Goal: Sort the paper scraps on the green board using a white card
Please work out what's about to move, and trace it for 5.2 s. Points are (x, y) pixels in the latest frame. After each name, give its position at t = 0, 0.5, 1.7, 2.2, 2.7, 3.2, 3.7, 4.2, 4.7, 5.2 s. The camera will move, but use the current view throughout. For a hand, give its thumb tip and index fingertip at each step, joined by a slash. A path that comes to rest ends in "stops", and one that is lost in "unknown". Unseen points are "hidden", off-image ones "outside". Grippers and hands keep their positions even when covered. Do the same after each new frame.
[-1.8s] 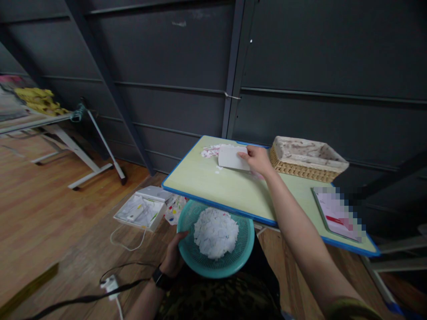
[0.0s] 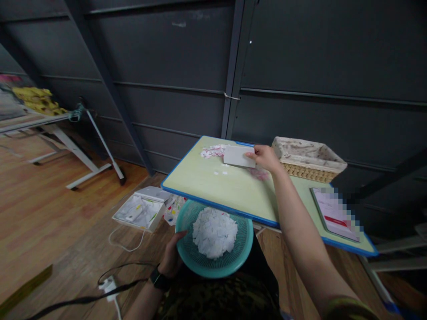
white card: (239, 156) (241, 160) (233, 167) (239, 164) (233, 169) (225, 172) (231, 171) (217, 179) (217, 185) (195, 176)
small cluster of white paper scraps: (220, 172) (220, 172) (221, 177) (221, 178) (220, 180) (218, 192) (218, 192) (213, 200) hidden hidden
right hand: (246, 154)/(253, 159) (246, 159)/(252, 160) (239, 168)/(248, 167) (246, 166)/(253, 165) (241, 170)/(247, 168) (237, 173)/(238, 171) (239, 173)/(243, 171) (228, 180)/(228, 178) (227, 184)/(226, 182) (204, 189)/(198, 187)

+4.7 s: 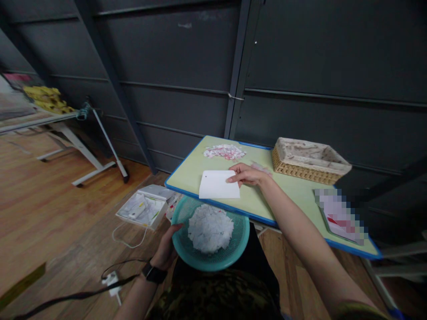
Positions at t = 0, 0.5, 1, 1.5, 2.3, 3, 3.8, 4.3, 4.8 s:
white card: (220, 184) (198, 175) (230, 165) (248, 156) (248, 155) (249, 159) (277, 158) (270, 163) (234, 179)
teal plastic basket of white scraps: (210, 231) (210, 233) (214, 239) (226, 250) stops
left hand: (186, 226)/(191, 222) (185, 227)/(190, 226) (191, 232)/(196, 226) (202, 241)/(209, 235) (205, 241)/(212, 236) stops
right hand: (229, 183)/(229, 181) (206, 188)/(200, 186) (231, 176)/(223, 167) (258, 156)/(253, 147) (264, 157)/(255, 153) (259, 160)/(254, 156) (283, 165)/(281, 155) (276, 167)/(274, 158) (248, 198)/(235, 184)

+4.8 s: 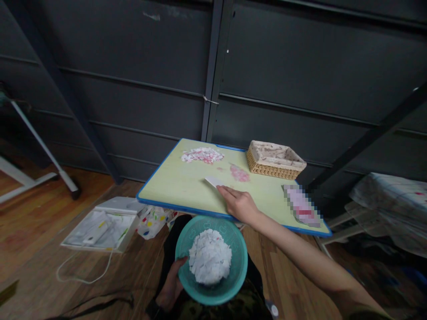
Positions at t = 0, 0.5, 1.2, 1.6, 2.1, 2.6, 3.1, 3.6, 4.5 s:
white card: (216, 184) (241, 164) (240, 169) (225, 153) (210, 155) (198, 156) (195, 156) (204, 154) (216, 159)
right hand: (230, 201)/(217, 189) (249, 167)/(248, 160) (245, 170)/(246, 163) (231, 151)/(232, 151) (215, 153)/(216, 156) (203, 156)/(203, 157) (200, 156)/(200, 158) (210, 152)/(211, 154) (221, 151)/(221, 154)

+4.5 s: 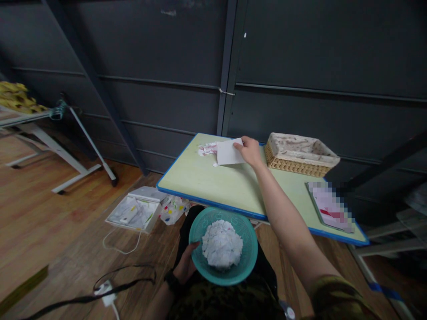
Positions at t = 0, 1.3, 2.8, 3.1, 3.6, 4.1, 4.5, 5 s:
white card: (230, 152) (228, 151) (235, 153) (239, 154) (234, 148) (237, 151) (236, 157) (231, 158)
teal plastic basket of white scraps: (223, 245) (223, 245) (223, 246) (223, 245) (223, 246) (223, 245) (223, 246) (216, 237)
small cluster of white paper scraps: (216, 164) (217, 168) (217, 168) (217, 168) (217, 168) (217, 168) (217, 170) (217, 176)
left hand: (199, 243)/(207, 236) (199, 243)/(207, 234) (199, 242)/(206, 234) (199, 243)/(207, 234) (199, 243)/(207, 234) (199, 243)/(207, 235) (198, 241)/(207, 232) (191, 232)/(198, 223)
right hand: (235, 144)/(236, 147) (233, 144)/(233, 147) (240, 144)/(239, 146) (243, 146)/(242, 148) (239, 142)/(240, 144) (241, 144)/(242, 146) (240, 148)/(241, 150) (236, 153)/(239, 154)

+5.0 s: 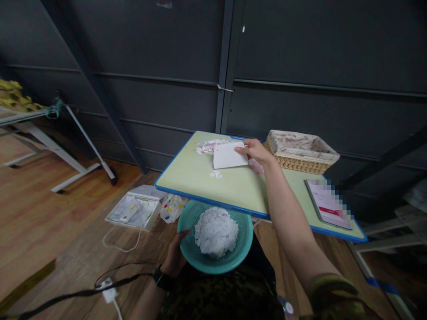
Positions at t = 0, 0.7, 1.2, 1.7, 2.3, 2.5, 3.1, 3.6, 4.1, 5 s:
white card: (230, 156) (220, 170) (208, 170) (228, 151) (228, 154) (232, 156) (228, 149) (226, 151) stops
teal plastic basket of white scraps: (215, 235) (206, 228) (206, 228) (209, 233) stops
small cluster of white paper scraps: (216, 174) (214, 184) hidden hidden hidden hidden hidden hidden hidden hidden
left hand: (189, 230)/(197, 221) (180, 225)/(185, 220) (180, 225)/(184, 217) (185, 228)/(189, 224) (184, 228)/(190, 228) (184, 228)/(190, 228) (185, 229)/(191, 223) stops
right hand: (235, 151)/(238, 151) (227, 169)/(229, 167) (217, 165)/(217, 164) (235, 140)/(240, 147) (233, 143)/(237, 149) (235, 143)/(238, 148) (235, 139)/(241, 146) (231, 141)/(235, 148) (234, 139)/(239, 146) (230, 142)/(234, 149)

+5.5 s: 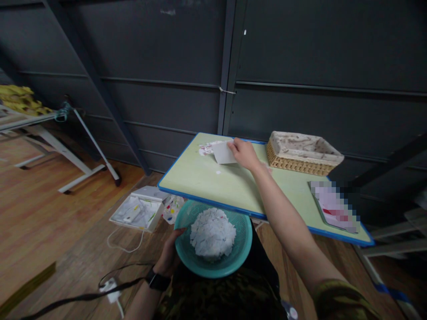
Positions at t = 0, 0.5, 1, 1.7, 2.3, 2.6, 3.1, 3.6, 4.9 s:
white card: (225, 153) (226, 158) (232, 155) (219, 176) (216, 182) (227, 144) (223, 168) (211, 181) (218, 153)
teal plastic basket of white scraps: (213, 236) (213, 237) (213, 237) (212, 236) (211, 236) (211, 236) (210, 236) (210, 236) (223, 247)
small cluster of white paper scraps: (218, 172) (217, 175) (216, 182) (214, 191) (213, 198) (212, 200) (212, 200) hidden hidden
left hand: (188, 229)/(193, 222) (187, 230)/(192, 221) (188, 230)/(193, 224) (183, 228)/(189, 224) (183, 228)/(188, 224) (183, 228)/(188, 225) (182, 228)/(189, 224) (182, 229)/(188, 225) (199, 241)/(207, 233)
right hand: (229, 144)/(231, 150) (230, 145)/(236, 151) (235, 143)/(236, 148) (227, 170)/(227, 171) (226, 178)/(224, 177) (234, 148)/(234, 146) (234, 167)/(233, 163) (221, 178)/(219, 173) (227, 154)/(224, 151)

